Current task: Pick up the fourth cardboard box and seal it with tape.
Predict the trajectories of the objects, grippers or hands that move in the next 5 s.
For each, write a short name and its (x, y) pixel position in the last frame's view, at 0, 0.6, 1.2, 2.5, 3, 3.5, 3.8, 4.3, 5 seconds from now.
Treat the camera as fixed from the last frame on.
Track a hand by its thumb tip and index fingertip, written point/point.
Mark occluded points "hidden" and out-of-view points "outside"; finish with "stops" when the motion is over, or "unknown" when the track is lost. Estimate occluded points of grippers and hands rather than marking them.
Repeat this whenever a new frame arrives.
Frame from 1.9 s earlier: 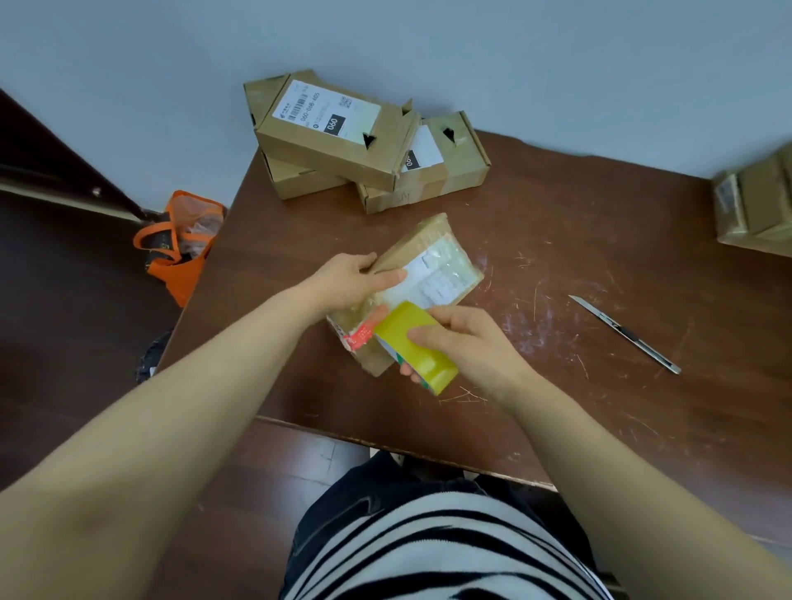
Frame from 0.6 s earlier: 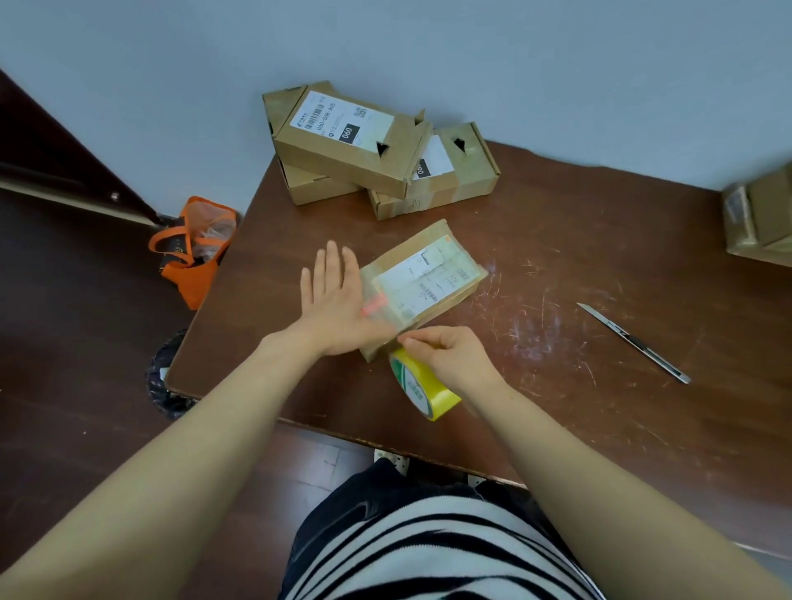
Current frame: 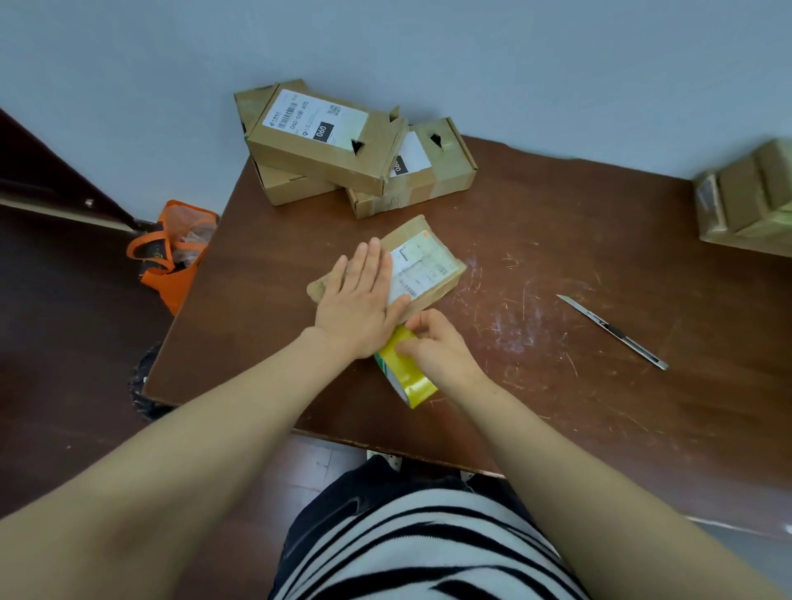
taped cardboard box with red strip: (396, 278) (393, 270) (410, 232) (387, 251) (385, 238) (383, 263) (383, 262) (388, 257) (387, 263)
yellow tape roll: (406, 367) (407, 340) (356, 290) (380, 315) (333, 266) (389, 356) (387, 359) (383, 349) (381, 357)
left hand: (405, 294)/(381, 249) (368, 339)/(369, 278) (363, 318)/(330, 255) (339, 310)/(333, 260) (367, 330)/(282, 251) (359, 326)/(301, 240) (352, 333)/(300, 241) (384, 265)/(341, 220) (404, 296)/(375, 236)
right hand: (398, 344)/(405, 330) (399, 313)/(413, 296) (353, 253)/(335, 239) (367, 313)/(359, 251) (320, 242)/(324, 270) (373, 330)/(354, 323) (364, 322)/(355, 320) (380, 338)/(390, 322) (375, 355)/(378, 351)

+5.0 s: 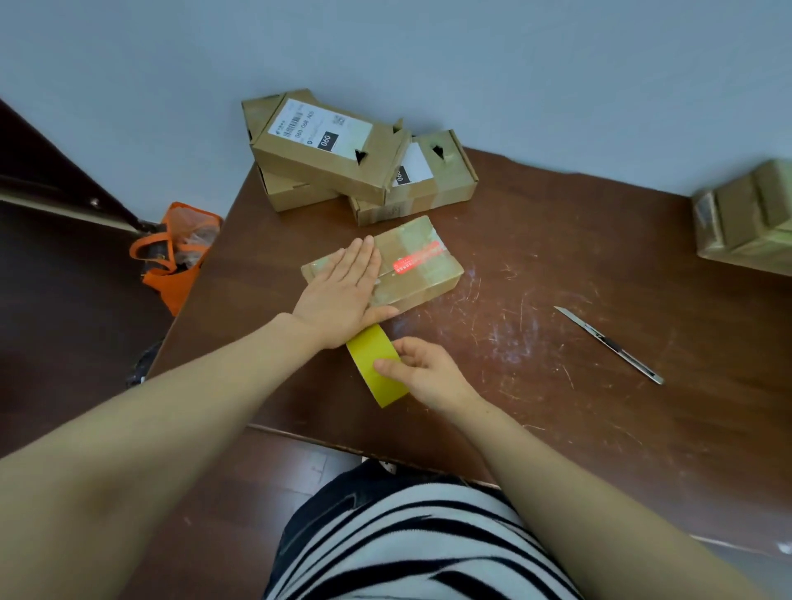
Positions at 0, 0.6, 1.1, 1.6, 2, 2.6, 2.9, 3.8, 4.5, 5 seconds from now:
taped cardboard box with red strip: (386, 272) (382, 278) (382, 278) (421, 294) (494, 310) (492, 302) (500, 308) (503, 311) (506, 307) (510, 309)
yellow tape roll: (377, 365) (358, 369) (364, 362) (382, 375) (446, 372) (427, 421) (431, 414) (435, 407) (416, 430) (420, 411)
silver utility knife: (610, 345) (620, 350) (589, 299) (521, 269) (582, 310) (549, 320) (570, 354) (566, 428) (662, 506) (662, 506)
left hand: (402, 305)/(376, 245) (352, 314)/(295, 313) (360, 313)/(335, 337) (384, 325)/(377, 317) (454, 327)/(460, 324) (439, 379)/(428, 370) (440, 357)/(436, 366) (439, 355)/(438, 363) (419, 367)/(420, 377) (416, 356)/(422, 363)
right hand: (372, 363)/(375, 360) (591, 342)/(590, 318) (582, 324)/(575, 316) (489, 288)/(513, 306) (520, 330)/(527, 321) (481, 340)/(486, 310) (496, 315)/(499, 335) (509, 391)/(518, 382) (441, 335)/(442, 278) (451, 334)/(443, 278)

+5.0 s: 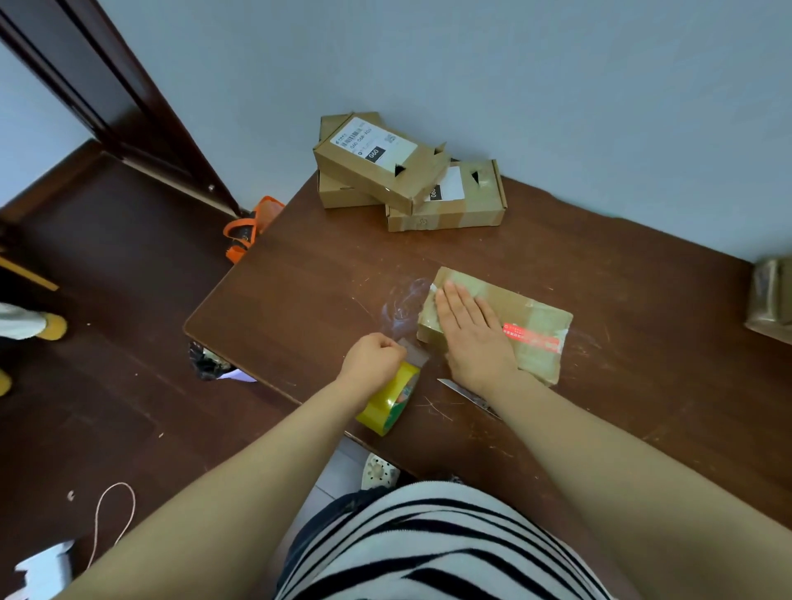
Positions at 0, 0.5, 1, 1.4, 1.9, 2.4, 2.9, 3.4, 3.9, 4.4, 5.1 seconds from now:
taped cardboard box with red strip: (500, 327) (500, 324) (497, 315) (497, 315) (497, 315) (497, 315) (497, 315) (497, 315) (497, 315) (497, 315) (542, 295)
yellow tape roll: (389, 397) (396, 388) (423, 362) (431, 354) (430, 351) (432, 345) (428, 332) (409, 340) (397, 316) (353, 276) (350, 279)
left hand: (399, 348)/(401, 354) (403, 339)/(404, 346) (424, 332)/(422, 328) (440, 325)/(420, 302) (421, 303)/(425, 317) (421, 303)/(424, 317) (423, 303)/(400, 292) (402, 308)/(378, 294) (388, 284)/(368, 266) (351, 299)/(369, 270) (521, 263)/(483, 267)
right hand: (439, 338)/(441, 284) (447, 328)/(439, 291) (433, 329)/(434, 330) (438, 323)/(435, 328) (431, 293)/(435, 324) (438, 306)/(444, 320) (421, 298)/(424, 308) (405, 313)/(418, 318) (393, 289)/(422, 286) (504, 324)/(500, 300) (593, 331)/(616, 340)

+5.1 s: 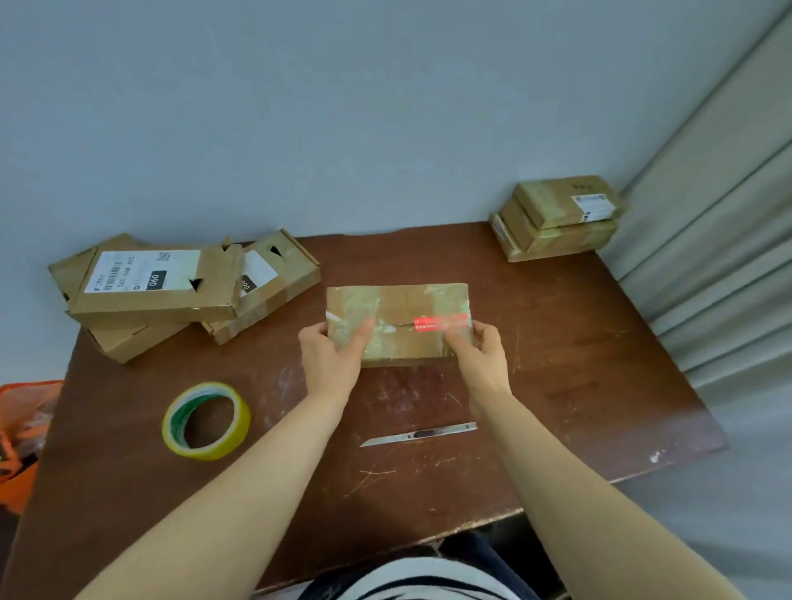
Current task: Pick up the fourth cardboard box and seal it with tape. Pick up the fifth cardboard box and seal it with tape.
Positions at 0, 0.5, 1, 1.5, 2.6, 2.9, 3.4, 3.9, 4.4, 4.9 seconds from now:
taped cardboard box with red strip: (398, 323) (509, 263) (585, 231) (603, 190) (561, 182) stops
flat cardboard box with white label: (155, 283) (155, 283) (155, 283) (155, 283) (155, 283) (155, 283) (155, 283) (155, 283) (181, 285) (246, 300)
left hand: (371, 310)/(339, 328) (465, 247)/(451, 254) (582, 216)/(566, 218) (605, 186)/(607, 200) (560, 211)/(522, 197) (497, 235)/(460, 221) (273, 326)/(253, 308) (123, 407)/(101, 394) (156, 376)/(137, 382) (164, 384)/(186, 369)
right hand: (449, 328)/(463, 323) (572, 274)/(576, 272) (658, 231)/(656, 229) (690, 193)/(687, 189) (619, 188)/(609, 172) (546, 212)/(527, 209) (342, 317)/(328, 317) (245, 305)/(252, 303) (214, 297)/(234, 293) (285, 320)/(294, 320)

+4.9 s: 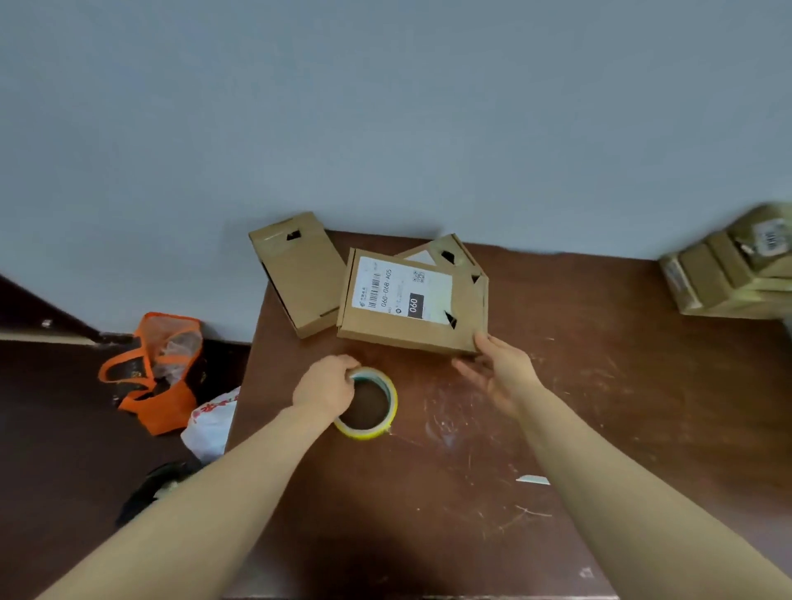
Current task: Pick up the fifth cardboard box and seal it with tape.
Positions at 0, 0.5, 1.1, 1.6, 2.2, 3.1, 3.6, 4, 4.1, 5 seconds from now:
flat cardboard box with white label: (413, 302) (454, 420) (420, 420) (420, 419) (423, 420) (423, 428) stops
left hand: (343, 372)/(357, 359) (344, 338)/(334, 311) (469, 474)/(454, 394) (466, 470)/(463, 401) (463, 470)/(466, 400) (478, 467)/(458, 374) stops
right hand: (471, 338)/(469, 336) (530, 416)/(524, 409) (497, 451)/(466, 401) (499, 490)/(473, 430) (507, 469)/(469, 431) (490, 390)/(460, 368) (485, 405)/(461, 365) (491, 406)/(462, 365) (500, 406)/(465, 369) (479, 408)/(470, 375)

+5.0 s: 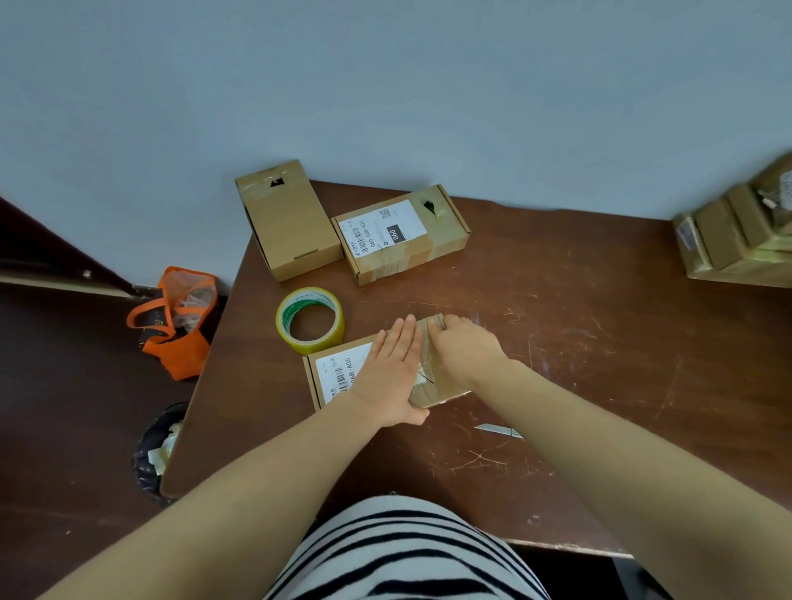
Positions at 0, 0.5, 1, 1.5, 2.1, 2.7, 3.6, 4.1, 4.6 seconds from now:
yellow tape roll: (309, 320) (309, 320) (304, 303) (374, 280) (432, 286) (445, 300) (448, 299) (442, 299) (424, 294)
left hand: (431, 407)/(420, 319) (302, 331)/(320, 313) (243, 339)/(257, 320) (339, 271)/(356, 269) (416, 262)/(416, 267) (413, 267)/(416, 283) (411, 254)/(423, 264) (419, 262)/(422, 273) (414, 273)/(430, 260)
right hand: (438, 352)/(435, 322) (377, 319)/(345, 305) (323, 316)/(318, 309) (380, 279)/(374, 278) (432, 276)/(438, 297) (446, 275)/(442, 283) (453, 272)/(445, 272) (483, 262)/(485, 258) (406, 304)/(443, 260)

